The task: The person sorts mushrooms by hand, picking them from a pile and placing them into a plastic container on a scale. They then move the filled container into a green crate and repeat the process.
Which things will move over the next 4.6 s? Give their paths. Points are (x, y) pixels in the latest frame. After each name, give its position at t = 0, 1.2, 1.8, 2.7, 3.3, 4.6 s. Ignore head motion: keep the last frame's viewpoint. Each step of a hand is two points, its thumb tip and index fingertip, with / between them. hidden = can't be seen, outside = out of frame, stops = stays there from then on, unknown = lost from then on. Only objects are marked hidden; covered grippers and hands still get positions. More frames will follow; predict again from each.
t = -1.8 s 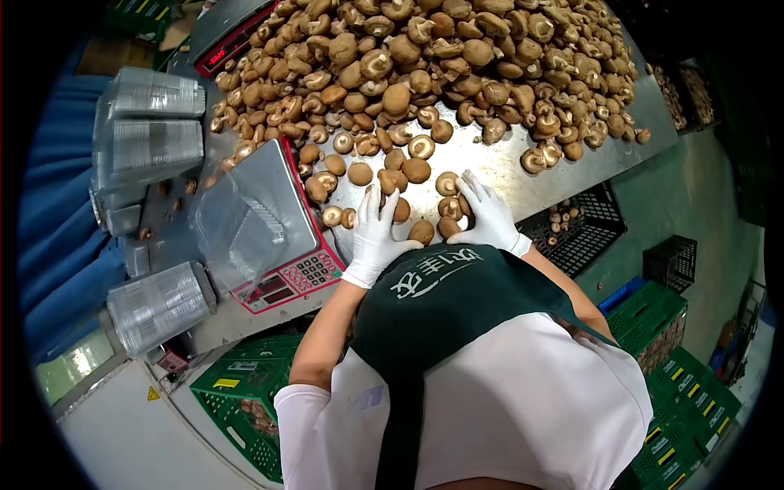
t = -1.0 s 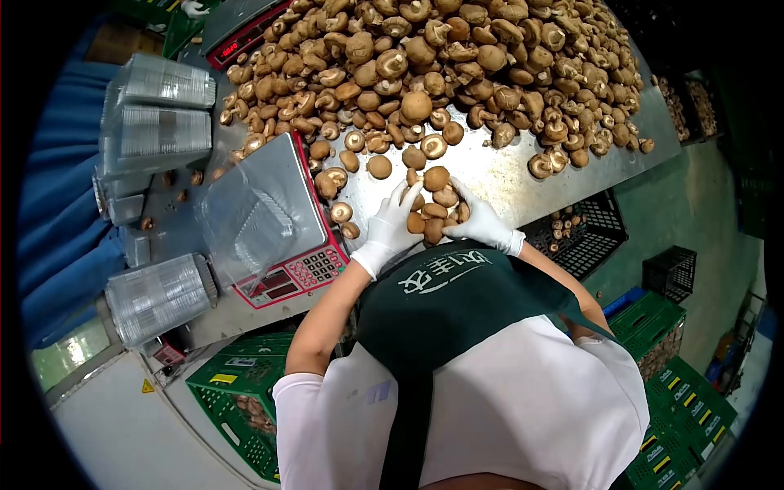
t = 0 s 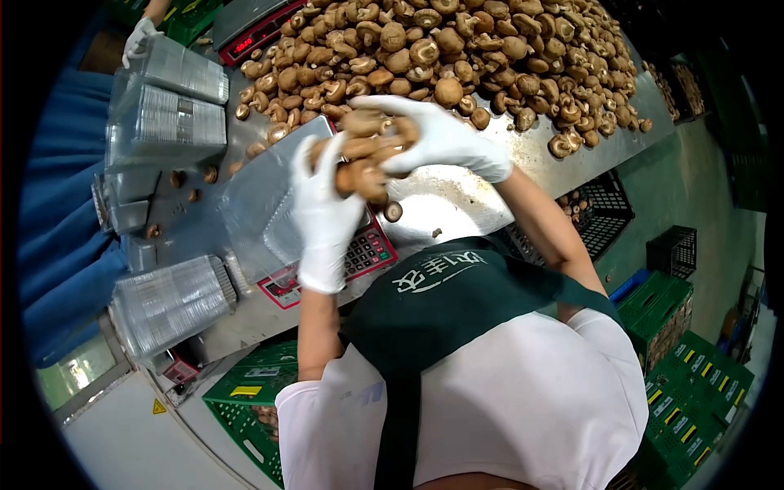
clear plastic clamshell container: (265, 216) (265, 216) (265, 216) (265, 216) (265, 216) (283, 211)
handful of brown mushrooms: (365, 152) (280, 218) stops
brown mushroom: hidden hidden hidden (412, 147) (291, 198) hidden
left hand: (362, 181)/(341, 136) (224, 239)/(222, 230) (221, 241)/(211, 234) (217, 200)/(211, 195) (219, 203)/(215, 198) (267, 261)/(248, 248)
right hand: (386, 168)/(357, 104) (385, 128)/(381, 109) (307, 137)/(302, 121) (419, 154)/(411, 133) (316, 216)/(287, 186) (328, 172)/(331, 149)

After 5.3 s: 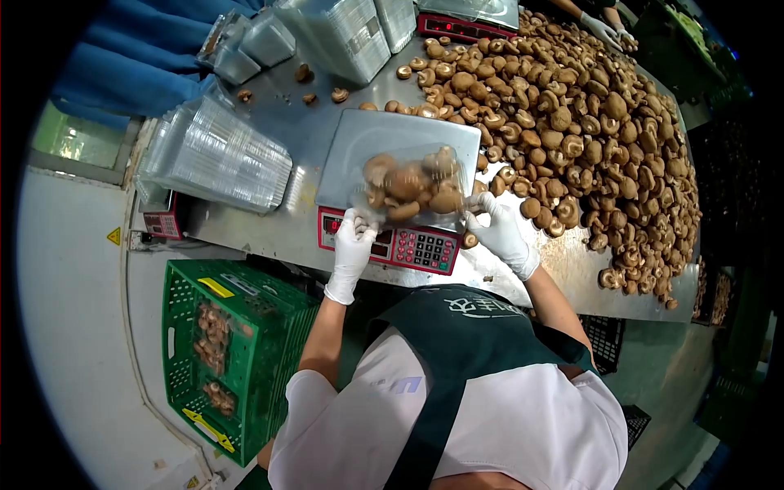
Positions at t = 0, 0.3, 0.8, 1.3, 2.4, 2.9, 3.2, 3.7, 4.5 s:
clear plastic clamshell container: (413, 187) (409, 241) (339, 247) (246, 364) hidden hidden hidden hidden hidden
clear plastic clamshell container: hidden hidden hidden hidden (189, 132) (330, 125) (374, 163) (367, 162) (367, 162)
handful of brown mushrooms: (413, 187) (408, 240) (343, 246) (245, 365) hidden hidden hidden hidden hidden
left hand: (373, 224)/(367, 212) (366, 229)/(351, 209) (307, 293)/(299, 253) (222, 367)/(232, 364) (183, 156)/(179, 152) (348, 172)/(347, 167) (377, 213)/(374, 196) (537, 224)/(540, 182) (556, 226)/(568, 189)
right hand: (465, 215)/(467, 208) (467, 220)/(464, 213) (363, 297)/(356, 282) (353, 287)/(351, 286) (474, 260)/(491, 242) (462, 254)/(476, 226) (501, 232)/(514, 217) (571, 213)/(590, 199) (560, 257)/(571, 239)

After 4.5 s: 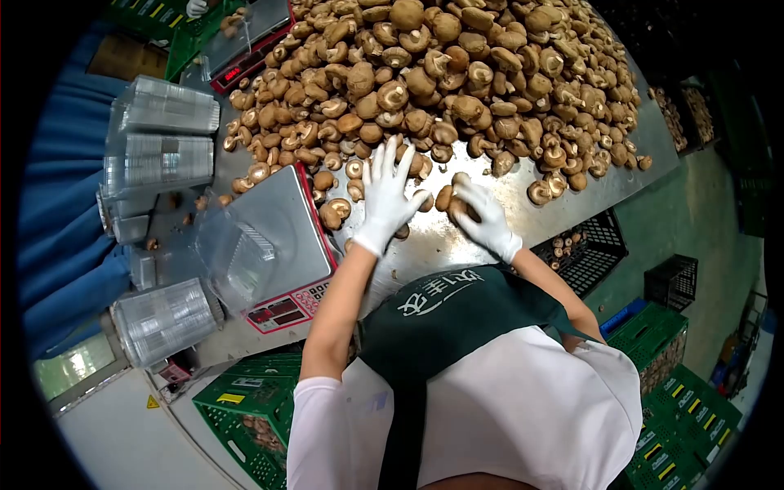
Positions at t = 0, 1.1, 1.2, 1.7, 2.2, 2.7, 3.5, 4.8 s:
handful of brown mushrooms: hidden (416, 215) (416, 215) (420, 214) (418, 221) (406, 238) (417, 236) (433, 224)
small brown mushroom: hidden hidden hidden hidden hidden (435, 236) (547, 238) hidden
left hand: (428, 192)/(411, 148) (406, 265)/(403, 238) (404, 266)/(396, 235) (421, 235)/(407, 201) (408, 199)/(392, 166) (411, 260)/(405, 233) (405, 267)/(376, 218) (423, 239)/(404, 194)
right hand: (456, 218)/(455, 192) (479, 199)/(478, 188) (478, 206)/(478, 194) (456, 232)/(461, 195) (524, 230)/(531, 203) (429, 240)/(422, 215) (542, 246)/(545, 230) (484, 212)/(483, 192)

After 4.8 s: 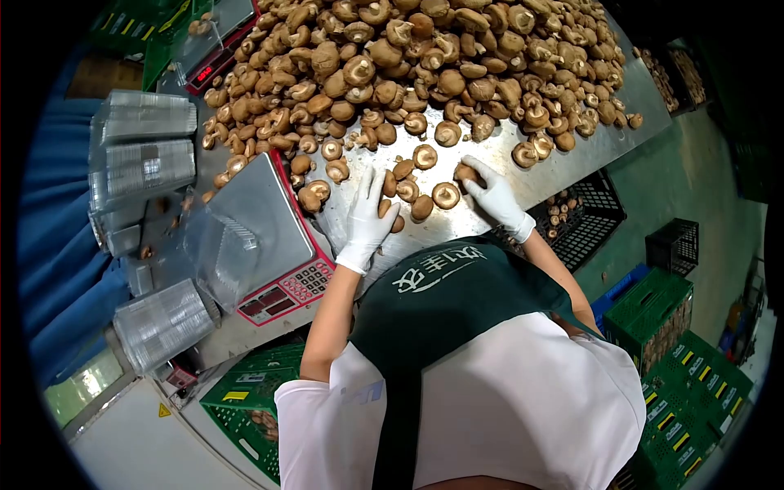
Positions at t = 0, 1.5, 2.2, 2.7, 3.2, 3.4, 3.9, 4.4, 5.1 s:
clear plastic clamshell container: (225, 250) (225, 250) (225, 250) (225, 250) (232, 241) (242, 234) stops
handful of brown mushrooms: (414, 196) (424, 202) (400, 208) (203, 262) (227, 248) (241, 238) (247, 245) stops
few brown mushrooms: hidden hidden hidden hidden (291, 207) (330, 173) (384, 163) (395, 165) (408, 168)
left hand: (406, 212)/(381, 168) (411, 232)/(403, 174) (400, 227)/(379, 179) (222, 280)/(175, 246) (222, 279)/(204, 245) (234, 269)/(220, 234) (234, 243)/(212, 215) (241, 194)/(214, 174) (363, 142)/(355, 120)
right hand: (466, 179)/(464, 158) (439, 228)/(435, 175) (398, 226)/(405, 183) (216, 269)/(193, 233) (281, 211)/(276, 180) (338, 185)/(329, 163) (396, 148)/(377, 148) (362, 163)/(356, 157) (404, 167)/(403, 155)

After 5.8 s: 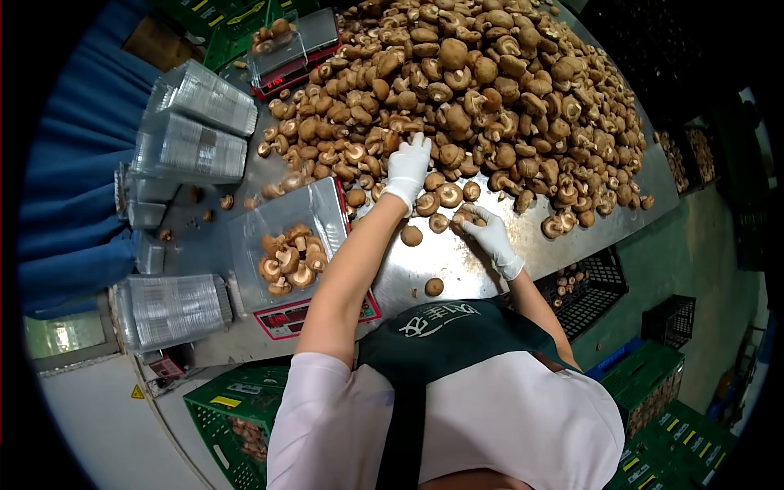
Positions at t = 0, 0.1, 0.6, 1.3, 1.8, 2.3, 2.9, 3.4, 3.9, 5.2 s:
large brown mushroom: hidden hidden (415, 186) (268, 270) (271, 276) stops
few brown mushrooms: (466, 220) (465, 218) (456, 212) (356, 251) (304, 240) hidden hidden (316, 279) (338, 271) (327, 245)
left hand: (420, 157)/(424, 144) (422, 151)/(424, 144) (418, 203)/(404, 167) (254, 284)/(262, 258) (253, 297)/(234, 285) outside outside (291, 318)/(285, 277) (344, 290)/(322, 262) (218, 267)/(216, 257)
right hand: (460, 221)/(462, 210) (459, 219)/(461, 208) (458, 212)/(453, 198) (350, 255)/(346, 233) (301, 250)/(297, 224) (285, 239)/(270, 229) (277, 246)/(270, 237) (317, 293)/(302, 260) (348, 282)/(343, 257) (321, 265)/(320, 227)

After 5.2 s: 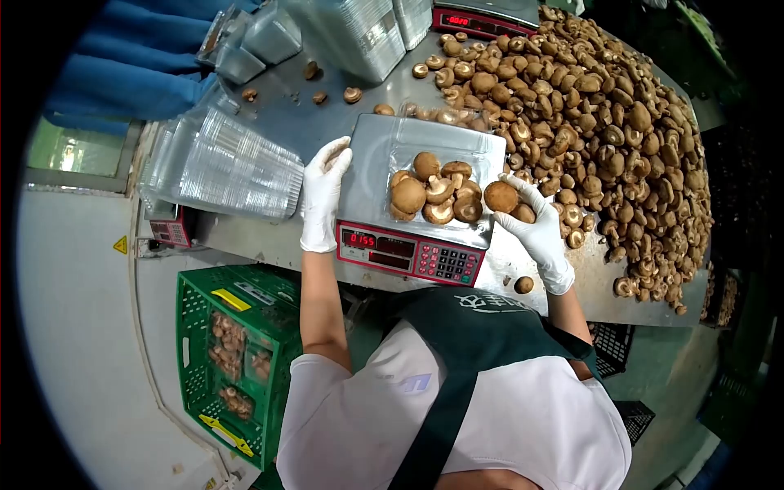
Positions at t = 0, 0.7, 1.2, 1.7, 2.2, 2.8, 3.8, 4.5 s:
clear plastic clamshell container: (435, 179) (435, 179) (435, 179) (435, 179) (435, 179) (440, 174) (451, 200) (438, 288)
handful of brown mushrooms: (441, 191) (441, 191) (441, 191) (441, 191) (441, 191) (441, 191) (452, 202) (434, 296)
large brown mushroom: (408, 195) (408, 195) (408, 195) (408, 195) (408, 195) (408, 195) (421, 216) (402, 321)
few brown mushrooms: (506, 201) (545, 224) (539, 235) (544, 223) (543, 214) (536, 210) hidden hidden
left hand: (351, 152)/(347, 140) (352, 155)/(353, 144) (366, 140)/(368, 130) (362, 143)/(365, 133) (356, 131)/(359, 124) (369, 95)/(384, 91) (400, 239)/(397, 230) (368, 309)/(362, 260)
right hand: (494, 216)/(505, 181) (547, 196)/(534, 198) (541, 230)/(532, 209) (552, 207)/(540, 198) (562, 198)/(542, 196) (537, 206)/(550, 191) (493, 239)/(495, 227) (456, 285)/(452, 268)

